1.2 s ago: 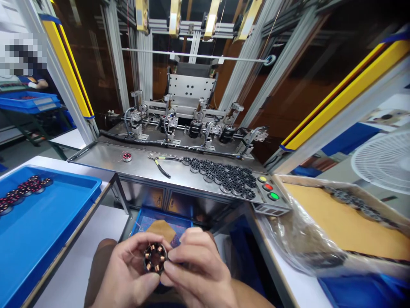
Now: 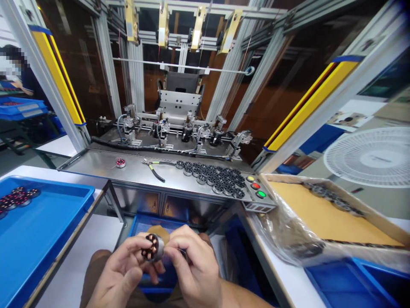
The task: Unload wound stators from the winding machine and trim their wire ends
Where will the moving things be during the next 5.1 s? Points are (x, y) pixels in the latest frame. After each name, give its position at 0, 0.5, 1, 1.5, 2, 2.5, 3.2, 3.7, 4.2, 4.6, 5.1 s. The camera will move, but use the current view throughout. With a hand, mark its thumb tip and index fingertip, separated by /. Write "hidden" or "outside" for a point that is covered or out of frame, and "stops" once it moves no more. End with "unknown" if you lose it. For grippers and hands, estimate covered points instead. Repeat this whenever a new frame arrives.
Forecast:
copper-wound stator: (152, 248) (154, 263) (154, 262) (153, 259) (155, 258) (160, 259) (160, 257) (153, 257) (155, 263) (147, 261) (157, 263)
left hand: (137, 265)/(148, 248) (143, 273)/(159, 256) (159, 278)/(148, 248) (161, 276)/(151, 246) (155, 275)/(152, 256) (156, 263)/(166, 250) (149, 289)/(148, 249) (146, 288)/(157, 252) (146, 268)/(162, 263) (144, 234)/(169, 271) (138, 235)/(155, 238)
right hand: (170, 246)/(166, 260) (167, 265)/(163, 269) (164, 245)/(169, 265) (162, 243)/(162, 260) (165, 241)/(168, 260) (178, 267)/(176, 253) (177, 255)/(168, 261) unknown

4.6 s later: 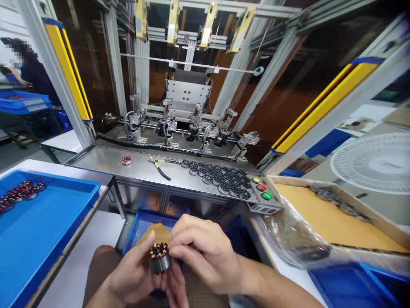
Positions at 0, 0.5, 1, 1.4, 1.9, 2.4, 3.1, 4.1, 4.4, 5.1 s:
copper-wound stator: (160, 258) (170, 259) (169, 245) (162, 234) (157, 235) (170, 250) (167, 244) (158, 249) (160, 253) (123, 246)
left hand: (155, 230)/(180, 268) (150, 231)/(165, 235) (168, 263)/(159, 231) (164, 250)/(159, 231) (158, 250)/(152, 233) (172, 268)/(165, 231) (162, 248)/(171, 237) (159, 259)/(161, 239) (161, 267)/(161, 242) (126, 250)/(120, 235)
right hand: (175, 249)/(170, 258) (182, 242)/(177, 250) (182, 234)/(181, 243) (175, 235)/(179, 253) (176, 234)/(160, 257) (173, 256)/(173, 234) (169, 253)/(176, 259) (186, 284)/(181, 265) (187, 264)/(173, 261) (155, 175)/(159, 162)

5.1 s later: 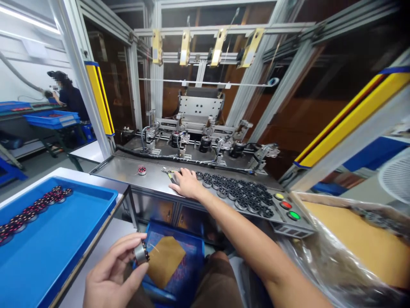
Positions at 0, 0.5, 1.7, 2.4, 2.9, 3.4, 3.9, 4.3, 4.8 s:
copper-wound stator: (141, 254) (152, 250) (166, 253) (165, 257) (165, 260) (166, 266) (160, 228) (169, 245) (169, 252)
green and black wire cutters: (173, 177) (189, 179) (195, 288) (192, 292) (193, 296) (188, 288) (191, 256) (204, 267) (207, 293)
left hand: (143, 259)/(138, 243) (154, 257)/(152, 239) (169, 261)/(167, 241) (162, 262)/(164, 254) (160, 266)/(164, 257) (162, 271)/(166, 261) (154, 240)/(173, 234) (162, 252)/(170, 237) (158, 261)/(169, 249)
right hand: (169, 186)/(173, 173) (191, 182)/(183, 183) outside/(183, 265) outside/(182, 265) outside/(183, 266) (189, 307)/(179, 261) (197, 279)/(180, 246) (205, 294)/(190, 253) outside/(187, 276)

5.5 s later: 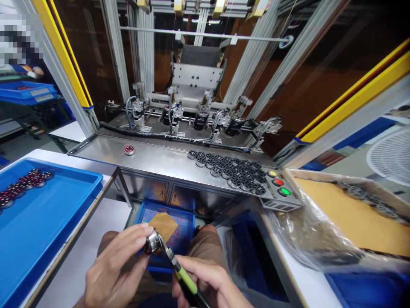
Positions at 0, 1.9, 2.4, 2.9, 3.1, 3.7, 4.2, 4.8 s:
copper-wound stator: (152, 241) (126, 248) (66, 270) (14, 290) (21, 218) (23, 198) hidden hidden
red-wound stator: (129, 150) (129, 150) (129, 150) (129, 150) (129, 150) (129, 150) (123, 151) (137, 199)
green and black wire cutters: (186, 277) hidden hidden (164, 160) (154, 160) (154, 161) (152, 155) (159, 155)
left hand: (140, 250)/(147, 241) (112, 264)/(122, 218) unknown

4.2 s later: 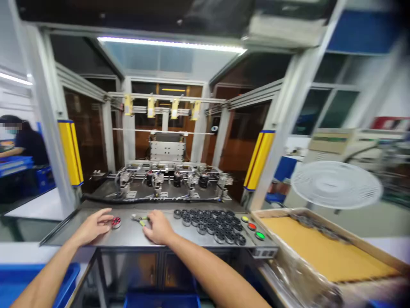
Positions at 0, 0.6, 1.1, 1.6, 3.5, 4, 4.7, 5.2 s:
red-wound stator: (115, 222) (140, 285) outside outside outside outside outside outside
left hand: (114, 225)/(115, 213) (139, 290)/(130, 263) outside outside unknown
right hand: (144, 229)/(147, 223) (151, 275)/(151, 279) outside outside outside outside outside outside

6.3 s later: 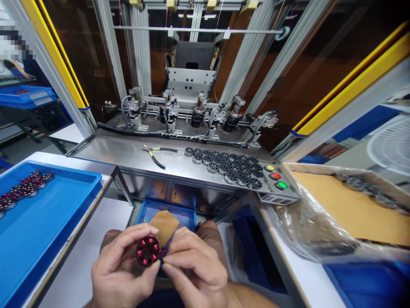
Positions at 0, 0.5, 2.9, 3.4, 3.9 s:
red-wound stator: (149, 250) (157, 264) hidden hidden (143, 261)
left hand: (153, 254)/(149, 235) (165, 279)/(164, 243) unknown
right hand: (170, 267)/(161, 270) (168, 298)/(162, 263) unknown

